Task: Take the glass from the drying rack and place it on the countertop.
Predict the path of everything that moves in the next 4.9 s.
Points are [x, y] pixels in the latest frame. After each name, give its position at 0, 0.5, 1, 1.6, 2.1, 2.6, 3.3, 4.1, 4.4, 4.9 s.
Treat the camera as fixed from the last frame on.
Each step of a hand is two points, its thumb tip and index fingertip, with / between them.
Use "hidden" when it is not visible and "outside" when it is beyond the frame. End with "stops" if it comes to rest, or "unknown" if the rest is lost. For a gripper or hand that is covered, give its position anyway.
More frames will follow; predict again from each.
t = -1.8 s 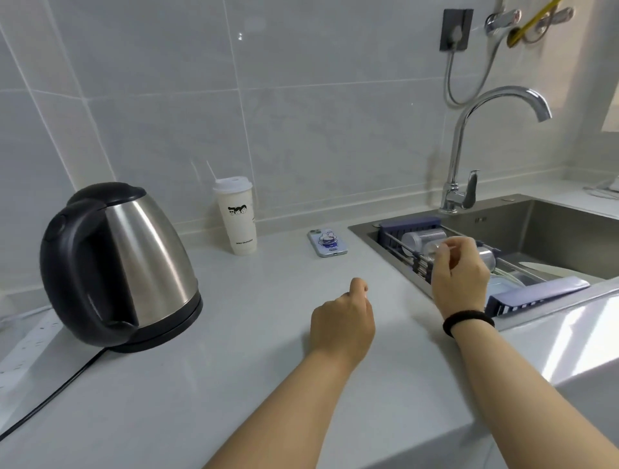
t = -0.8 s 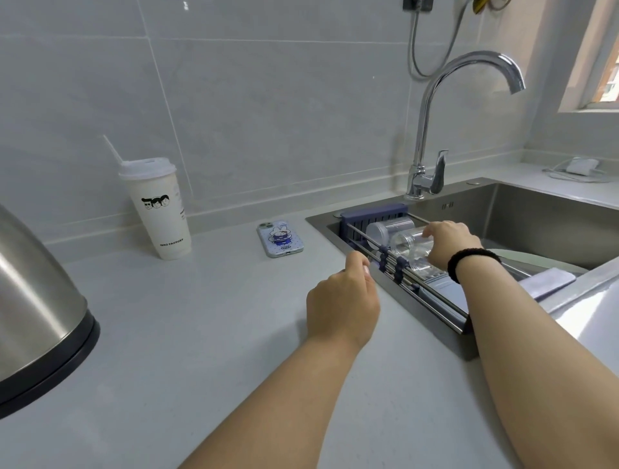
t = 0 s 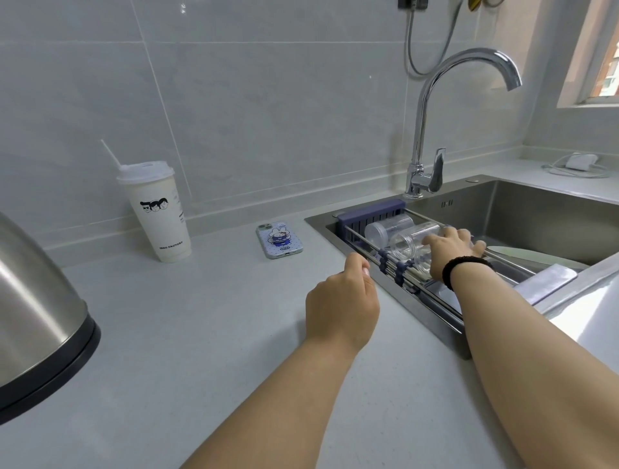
clear glass jar: [426, 256] [424, 253] [420, 226] [369, 243] [212, 283] [113, 305] [126, 280] [137, 280] [141, 286] [141, 286]
left hand: [361, 263]/[362, 261] [358, 265]/[360, 263] [334, 273]/[341, 275] [259, 302]/[271, 299] [152, 304]/[191, 287] [26, 317]/[95, 294] [49, 295]/[80, 272] [65, 288]/[103, 281] [75, 302]/[95, 280] [226, 312]/[232, 308]
right hand: [444, 265]/[422, 240] [448, 259]/[425, 235] [410, 232]/[433, 217] [364, 232]/[395, 216] [220, 282]/[259, 263] [111, 296]/[164, 270] [107, 277]/[155, 259] [105, 279]/[159, 256] [127, 271]/[170, 258] [270, 261]/[269, 271]

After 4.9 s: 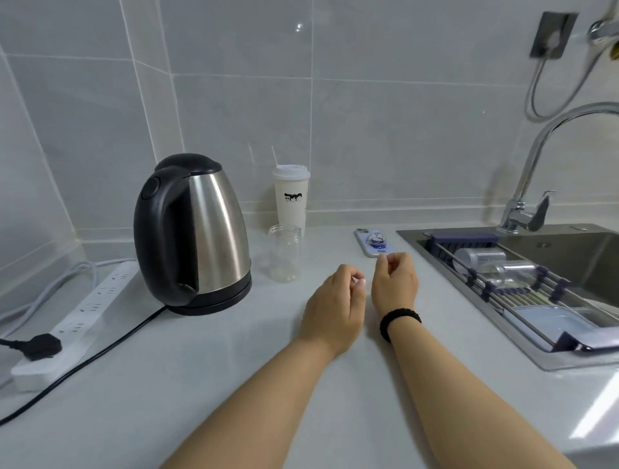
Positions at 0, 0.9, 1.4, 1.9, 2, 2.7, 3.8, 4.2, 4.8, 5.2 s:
clear glass jar: [511, 273] [511, 273] [517, 271] [515, 269] [516, 269] [504, 271] [496, 254] [498, 237] [442, 249] [390, 263]
left hand: [363, 280]/[361, 280] [444, 263]/[451, 272] [441, 264]/[450, 269] [441, 262]/[450, 268] [441, 263]/[451, 268] [437, 263]/[447, 266] [433, 261]/[446, 264] [419, 268]/[431, 269] [374, 277]/[385, 276] [339, 279]/[351, 274]
right hand: [385, 256]/[382, 263] [488, 248]/[487, 251] [490, 270]/[502, 259] [488, 265]/[494, 251] [492, 267]/[498, 253] [499, 285]/[497, 255] [489, 259]/[513, 250] [483, 236]/[514, 229] [422, 251]/[445, 242] [369, 267]/[390, 259]

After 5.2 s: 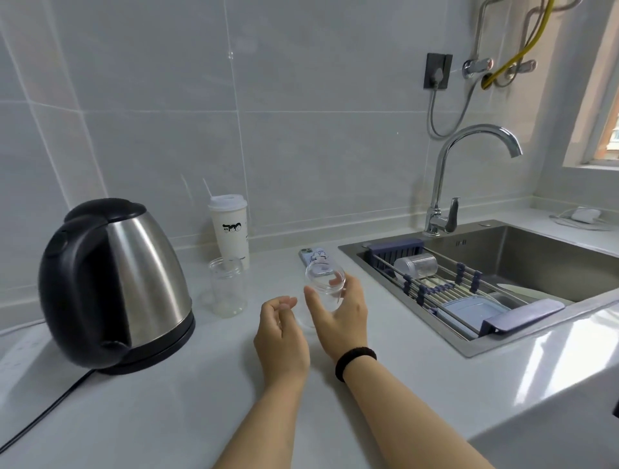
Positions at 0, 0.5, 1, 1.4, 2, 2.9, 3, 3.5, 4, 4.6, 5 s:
clear glass jar: [325, 284] [265, 306] [229, 306] [225, 300] [226, 304] [227, 310] stops
left hand: [280, 307]/[291, 299] [225, 321]/[233, 314] [179, 323]/[192, 314] [192, 313]/[203, 307] [189, 313]/[197, 307] [247, 320]/[257, 322] [253, 318]/[263, 320] [300, 297]/[309, 299] [342, 279]/[348, 281] [371, 258]/[375, 261] [371, 257]/[375, 259]
right hand: [307, 291]/[326, 278] [242, 313]/[271, 292] [207, 325]/[243, 284] [206, 318]/[250, 279] [208, 322]/[249, 284] [286, 298]/[283, 298] [293, 296]/[290, 298] [340, 281]/[338, 282] [389, 261]/[389, 261] [403, 257]/[407, 254] [405, 265]/[412, 251]

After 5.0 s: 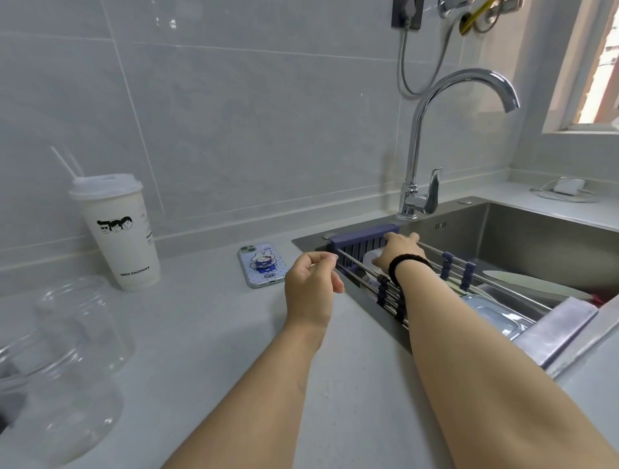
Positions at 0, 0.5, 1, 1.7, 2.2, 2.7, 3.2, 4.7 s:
clear jar with white lid: [381, 260] [379, 257] [388, 258] [383, 234] [348, 247] [280, 295] [207, 354] outside
left hand: [331, 257]/[337, 261] [330, 259]/[335, 261] [326, 258]/[333, 260] [304, 276]/[313, 274] [272, 301]/[281, 299] [195, 330]/[225, 321] [64, 421]/[152, 353] outside
right hand: [379, 259]/[386, 241] [379, 263]/[384, 251] [376, 268]/[380, 243] [374, 257]/[387, 220] [331, 265]/[363, 226] [245, 322]/[306, 271] [170, 382]/[239, 326] outside/[33, 445]

